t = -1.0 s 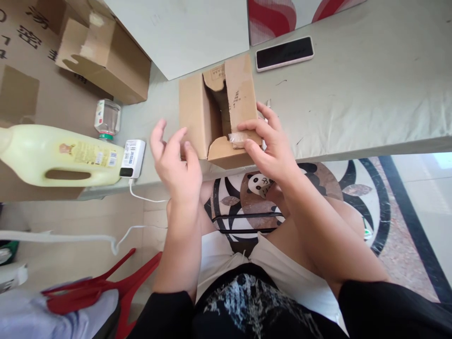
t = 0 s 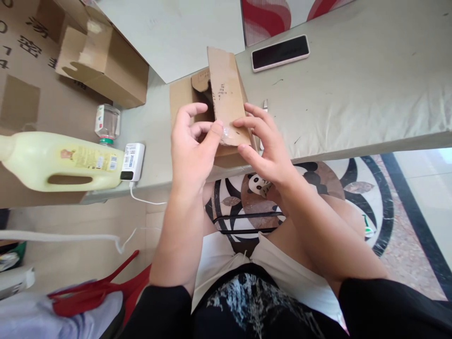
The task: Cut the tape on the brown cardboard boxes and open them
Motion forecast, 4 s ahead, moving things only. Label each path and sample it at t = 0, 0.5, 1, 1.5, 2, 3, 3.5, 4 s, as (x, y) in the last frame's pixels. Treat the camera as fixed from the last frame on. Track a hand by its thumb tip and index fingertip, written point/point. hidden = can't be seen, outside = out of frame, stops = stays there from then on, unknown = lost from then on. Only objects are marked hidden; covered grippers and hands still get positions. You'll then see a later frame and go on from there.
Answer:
small brown cardboard box: (215, 105) (214, 105) (214, 107) (212, 110) (202, 124) (207, 138) (209, 142) (195, 158)
left hand: (223, 119)/(210, 110) (224, 125)/(218, 117) (230, 128)/(217, 116) (209, 131)/(196, 125) (166, 153)/(169, 150) (159, 156)/(174, 155) (166, 160)/(168, 158) unknown
right hand: (235, 149)/(231, 127) (238, 147)/(233, 128) (237, 146)/(235, 128) (243, 139)/(238, 120) (243, 136)/(243, 143) (234, 154)/(244, 109) (267, 122)/(256, 120) (258, 127)/(258, 107)

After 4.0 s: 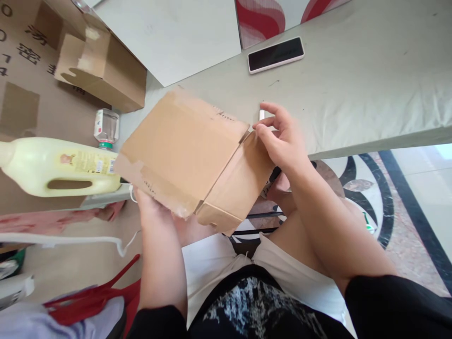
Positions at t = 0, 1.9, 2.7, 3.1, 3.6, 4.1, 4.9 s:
small brown cardboard box: (194, 160) outside hidden hidden hidden hidden hidden
small brown cardboard box: (105, 70) (105, 70) (105, 70) (100, 71) (104, 79) (164, 114) (185, 119)
right hand: (256, 128)/(255, 108) (337, 42)/(343, 37) (302, 85)/(307, 76) (300, 83)/(308, 77) (305, 86)/(309, 78) (304, 91)/(303, 78) (227, 152)/(217, 141)

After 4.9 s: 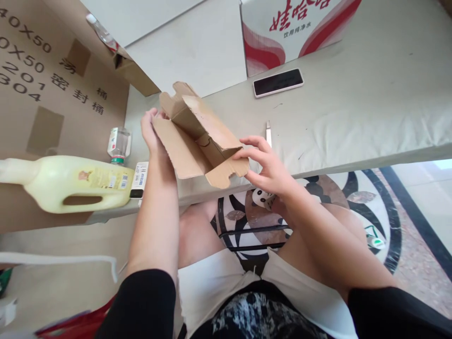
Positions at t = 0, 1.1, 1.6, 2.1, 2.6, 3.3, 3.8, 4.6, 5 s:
small brown cardboard box: (200, 137) (231, 154) (194, 129) (237, 147) (239, 152) (239, 153) (238, 151) stops
white utility knife: (268, 135) (268, 135) (268, 135) (268, 135) (268, 135) (267, 137) (278, 132) (322, 148) (314, 150)
left hand: (145, 98)/(165, 110) (203, 136)/(196, 130) (187, 141)/(192, 143) (231, 172)/(230, 175) (248, 122)/(246, 109) (248, 137)/(249, 123) stops
right hand: (242, 169)/(233, 158) (273, 143)/(260, 130) (264, 154)/(244, 152) (269, 150)/(258, 147) (263, 156)/(256, 148) (273, 157)/(270, 147) (281, 136)/(268, 130) (300, 143)/(283, 154) (288, 147)/(277, 156)

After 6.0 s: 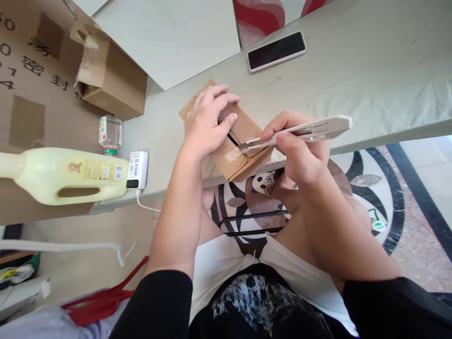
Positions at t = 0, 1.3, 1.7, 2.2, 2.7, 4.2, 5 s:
small brown cardboard box: (228, 133) (230, 129) (225, 131) (220, 134) (219, 131) (217, 140) (222, 151)
white utility knife: (300, 133) (306, 105) (287, 104) (280, 112) stops
left hand: (237, 119)/(242, 102) (225, 133)/(221, 135) (243, 172)/(235, 148) (230, 170)/(212, 154) (222, 164)/(212, 146) (227, 142)/(230, 141) (238, 137)/(242, 129)
right hand: (274, 135)/(264, 146) (285, 106)/(289, 93) (268, 118)/(267, 119) (252, 141)/(245, 118) (234, 159)/(227, 126) (251, 147)/(238, 115) (249, 136)/(235, 135)

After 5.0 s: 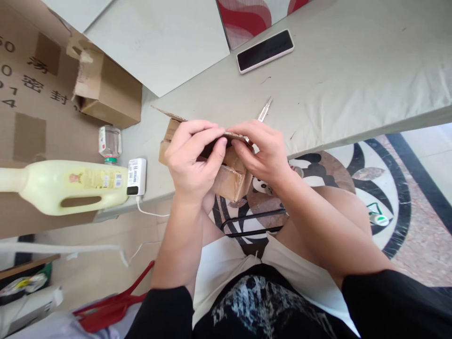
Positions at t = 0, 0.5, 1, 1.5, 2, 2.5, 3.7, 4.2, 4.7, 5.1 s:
small brown cardboard box: (210, 155) (209, 157) (210, 157) (210, 150) (203, 142) (194, 145) (200, 128) (202, 122) (214, 121) (214, 135)
left hand: (224, 140)/(228, 132) (226, 139)/(222, 142) (224, 141)/(223, 138) (204, 148)/(205, 136) (217, 175)/(207, 174) (174, 180)/(168, 175) (173, 175)/(175, 173) (184, 167)/(182, 157) (193, 168)/(190, 155) (176, 177)/(182, 175)
right hand: (237, 139)/(223, 138) (236, 142)/(222, 142) (234, 141)/(222, 142) (240, 134)/(224, 128) (236, 141)/(225, 142) (243, 165)/(229, 162) (230, 153)/(240, 141) (244, 152)/(233, 139) (247, 149)/(235, 137) (242, 131)/(250, 142)

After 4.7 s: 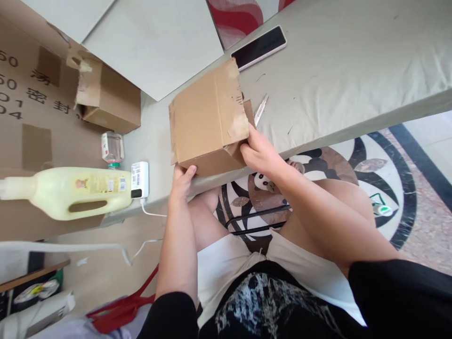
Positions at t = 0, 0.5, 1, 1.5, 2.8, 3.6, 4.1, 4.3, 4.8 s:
small brown cardboard box: (210, 121) (211, 134) (187, 168) (195, 119) (177, 126) outside hidden hidden hidden
left hand: (192, 168)/(189, 156) (177, 178)/(183, 176) unknown
right hand: (244, 146)/(232, 135) (238, 128)/(247, 139) (228, 145)/(234, 151) (250, 124)/(263, 99) (229, 132)/(238, 128) (395, 69)/(415, 66) outside (304, 30)/(300, 30) unknown

